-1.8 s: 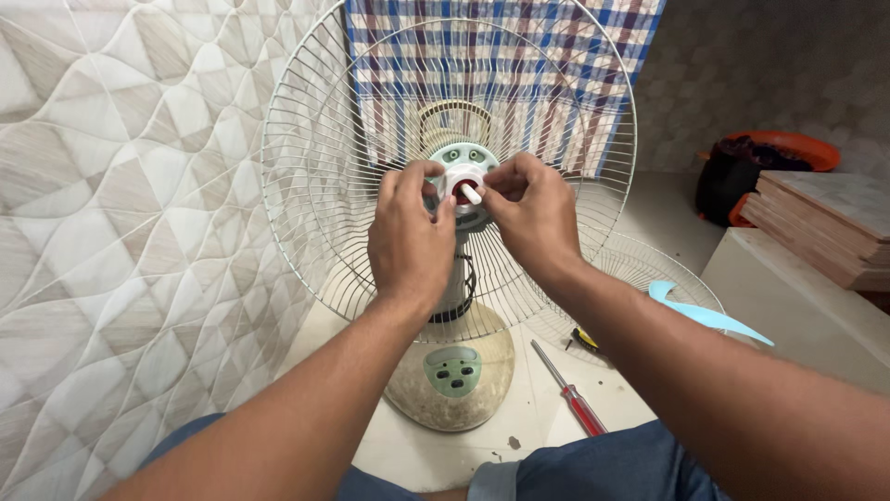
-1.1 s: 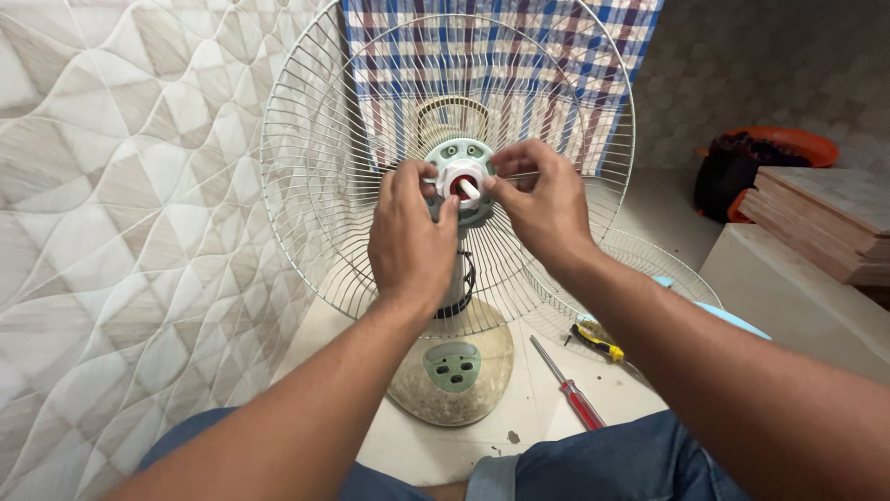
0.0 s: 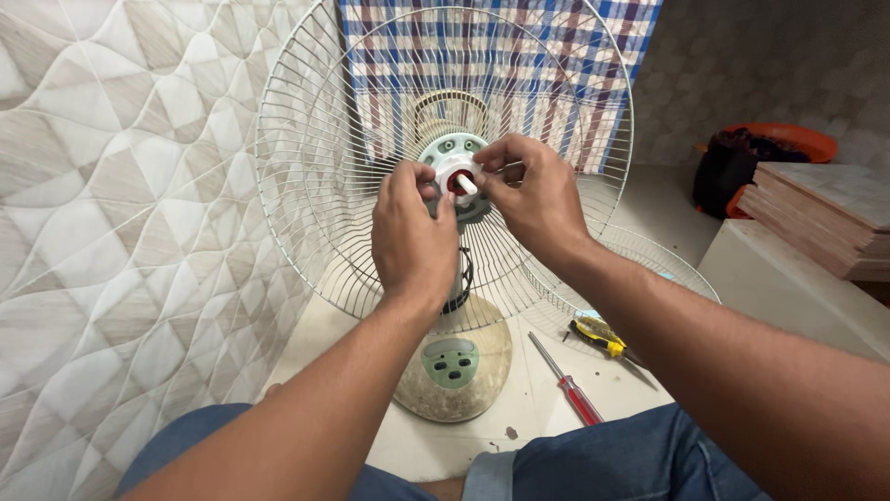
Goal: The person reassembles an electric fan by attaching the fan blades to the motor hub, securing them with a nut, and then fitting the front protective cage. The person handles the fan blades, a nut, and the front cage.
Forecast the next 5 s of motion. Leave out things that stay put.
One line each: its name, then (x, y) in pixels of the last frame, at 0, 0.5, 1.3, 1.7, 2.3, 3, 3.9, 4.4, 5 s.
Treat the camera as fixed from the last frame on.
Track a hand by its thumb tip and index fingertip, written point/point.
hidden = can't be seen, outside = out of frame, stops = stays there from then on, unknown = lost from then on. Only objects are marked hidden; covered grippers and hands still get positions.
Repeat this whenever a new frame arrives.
left hand: (449, 200)/(431, 179) (450, 175)/(460, 154) (447, 197)/(437, 170) (453, 182)/(458, 157) (451, 191)/(435, 166) (458, 181)/(471, 167) (456, 232)/(421, 174) (457, 218)/(424, 158) (483, 202)/(480, 177)
right hand: (476, 176)/(477, 161) (476, 194)/(484, 192) (484, 185)/(487, 181) (482, 201)/(484, 198) (484, 192)/(479, 148) (476, 220)/(480, 186) (448, 177)/(455, 146) (453, 176)/(459, 152) (469, 179)/(479, 177)

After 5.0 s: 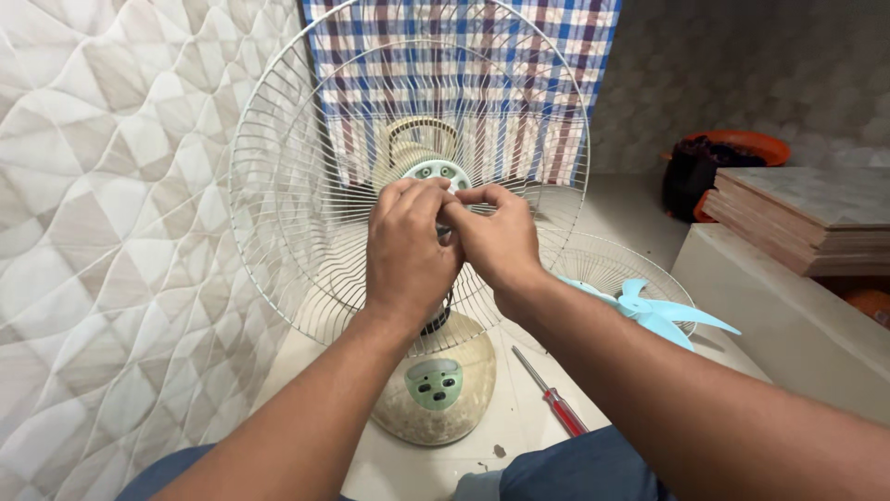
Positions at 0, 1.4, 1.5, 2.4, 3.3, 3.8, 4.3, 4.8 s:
white plastic lock nut: (446, 199) (426, 198) (423, 205) (422, 207) (427, 197) (423, 193) (432, 196) (430, 200)
left hand: (456, 228)/(451, 203) (405, 236)/(374, 182) (405, 238)/(374, 184) (408, 243)/(380, 196) (404, 228)/(396, 216) (404, 201)/(415, 211) (429, 197)/(416, 170) (394, 223)/(390, 225)
right hand: (442, 205)/(451, 202) (409, 196)/(456, 191) (424, 190)/(459, 204) (404, 236)/(422, 175) (401, 205)/(449, 176) (415, 190)/(454, 193) (444, 188)/(417, 214) (468, 198)/(456, 222)

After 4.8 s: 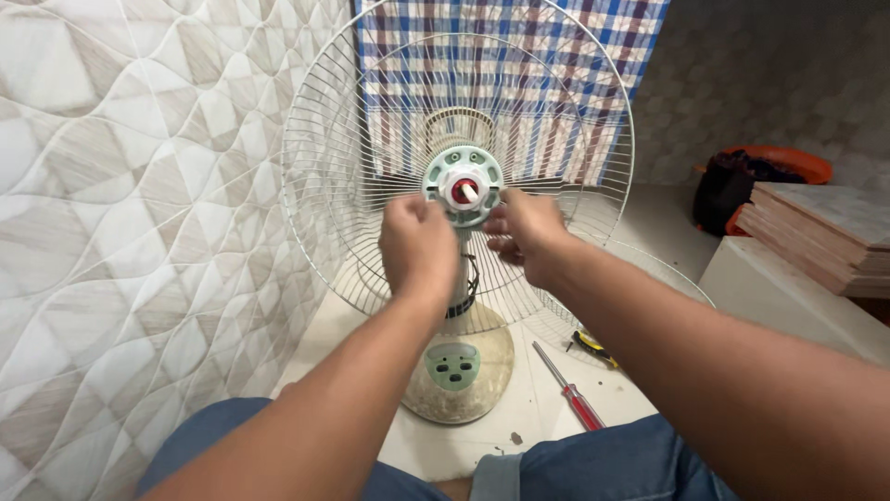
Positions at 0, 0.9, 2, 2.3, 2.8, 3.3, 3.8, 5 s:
white plastic lock nut: (464, 189) (459, 185) (462, 187) (460, 188) (460, 171) (451, 184) (455, 191) (461, 186)
left hand: (430, 208)/(424, 210) (436, 186)/(469, 211) (440, 168)/(458, 200) (444, 167)/(454, 195) (477, 166)/(439, 172) (427, 158)/(421, 198) (430, 164)/(484, 207) (483, 203)/(431, 195)
right hand: (502, 191)/(487, 213) (483, 204)/(484, 190) (496, 209)/(483, 165) (495, 206)/(483, 166) (481, 230)/(477, 199) (489, 227)/(478, 213) (514, 272)/(506, 272) (486, 245)/(482, 238)

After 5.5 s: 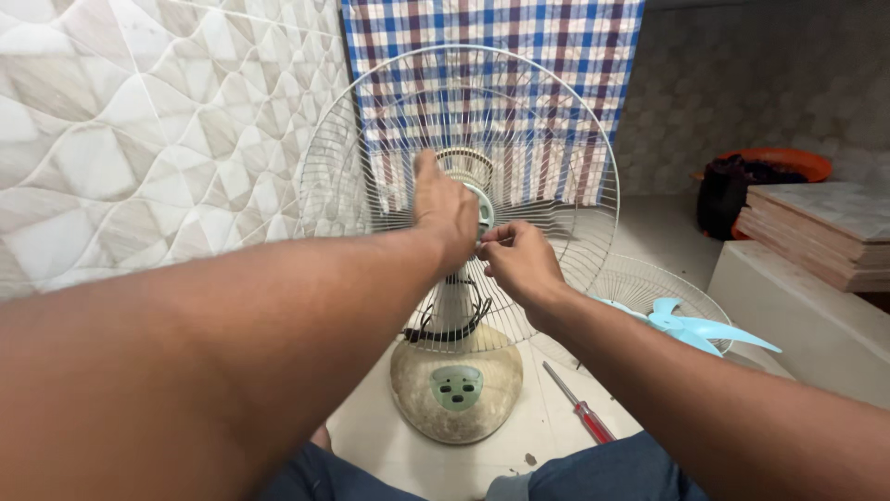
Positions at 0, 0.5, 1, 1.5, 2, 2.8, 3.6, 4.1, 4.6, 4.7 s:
white plastic lock nut: (466, 206) (452, 218) (460, 221) (446, 218) (453, 215) (470, 223) (453, 223) stops
left hand: (459, 228)/(433, 219) (450, 214)/(423, 231) (456, 194)/(480, 241) (469, 201)/(435, 237) (479, 214)/(434, 229) (475, 240)/(445, 192) (460, 236)/(443, 225) (465, 237)/(435, 238) (456, 225)/(444, 238) (467, 227)/(451, 238)
right hand: (487, 249)/(486, 245) (474, 226)/(479, 194) (491, 235)/(479, 196) (498, 230)/(490, 192) (504, 242)/(498, 223) (513, 262)/(504, 241) (553, 325)/(543, 326) (532, 340)/(523, 344) (540, 320)/(513, 333) (529, 325)/(511, 335)

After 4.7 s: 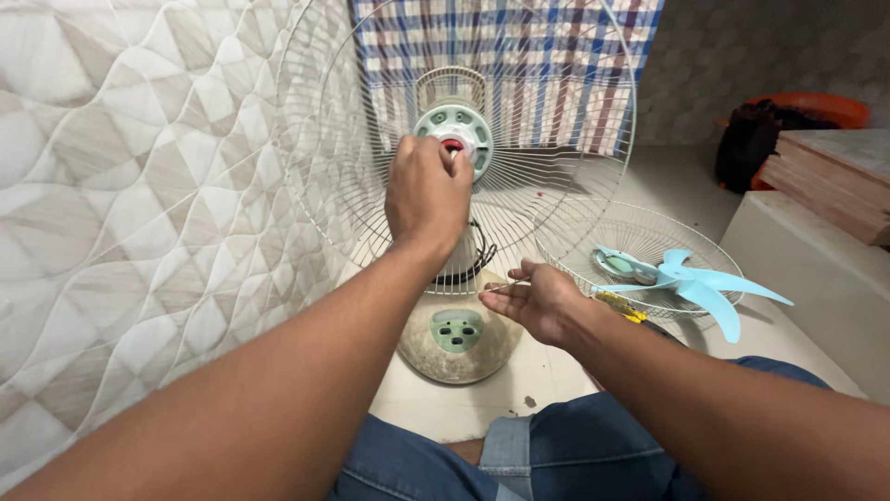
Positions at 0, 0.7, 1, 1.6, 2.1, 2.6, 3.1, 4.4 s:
left hand: (465, 154)/(448, 166) (465, 169)/(443, 187) (377, 230)/(359, 242) (379, 269)/(388, 282) (376, 264)/(385, 271) (377, 282)/(391, 284) (436, 324)/(421, 336) (412, 319)/(419, 317)
right hand: (527, 265)/(509, 275) (515, 288)/(501, 297) (530, 287)/(518, 289) (535, 269)/(522, 275) (527, 271)/(515, 275) (492, 291)/(478, 308) (515, 337)/(516, 329) (704, 307)/(692, 310)

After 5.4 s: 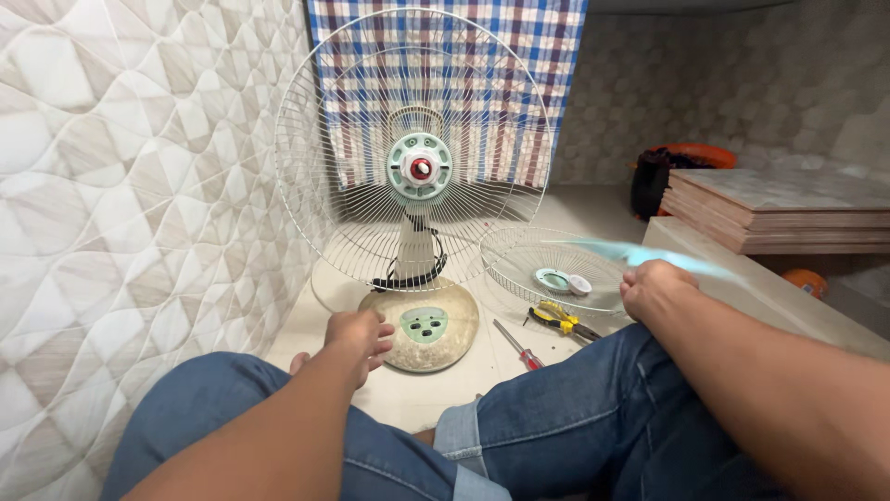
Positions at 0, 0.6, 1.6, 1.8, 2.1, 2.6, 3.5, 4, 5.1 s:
light blue fan blade: (642, 255) (628, 93) (418, 167) (424, 174) (427, 185) (424, 152) (426, 168) stops
left hand: (379, 319)/(382, 322) (391, 256)/(383, 262) (404, 171)/(413, 186) (414, 181)/(424, 191) (423, 210)/(444, 225) (346, 206)/(321, 206) (421, 162)/(408, 156) (421, 174)/(419, 143) (436, 176)/(418, 182)
right hand: (665, 269)/(652, 265) (633, 225)/(626, 219) (524, 233)/(511, 238) (485, 241)/(464, 251) (453, 195)/(444, 210) (445, 149)/(450, 153) (442, 164)/(449, 152) (440, 160)/(449, 149) (433, 162)/(446, 148)

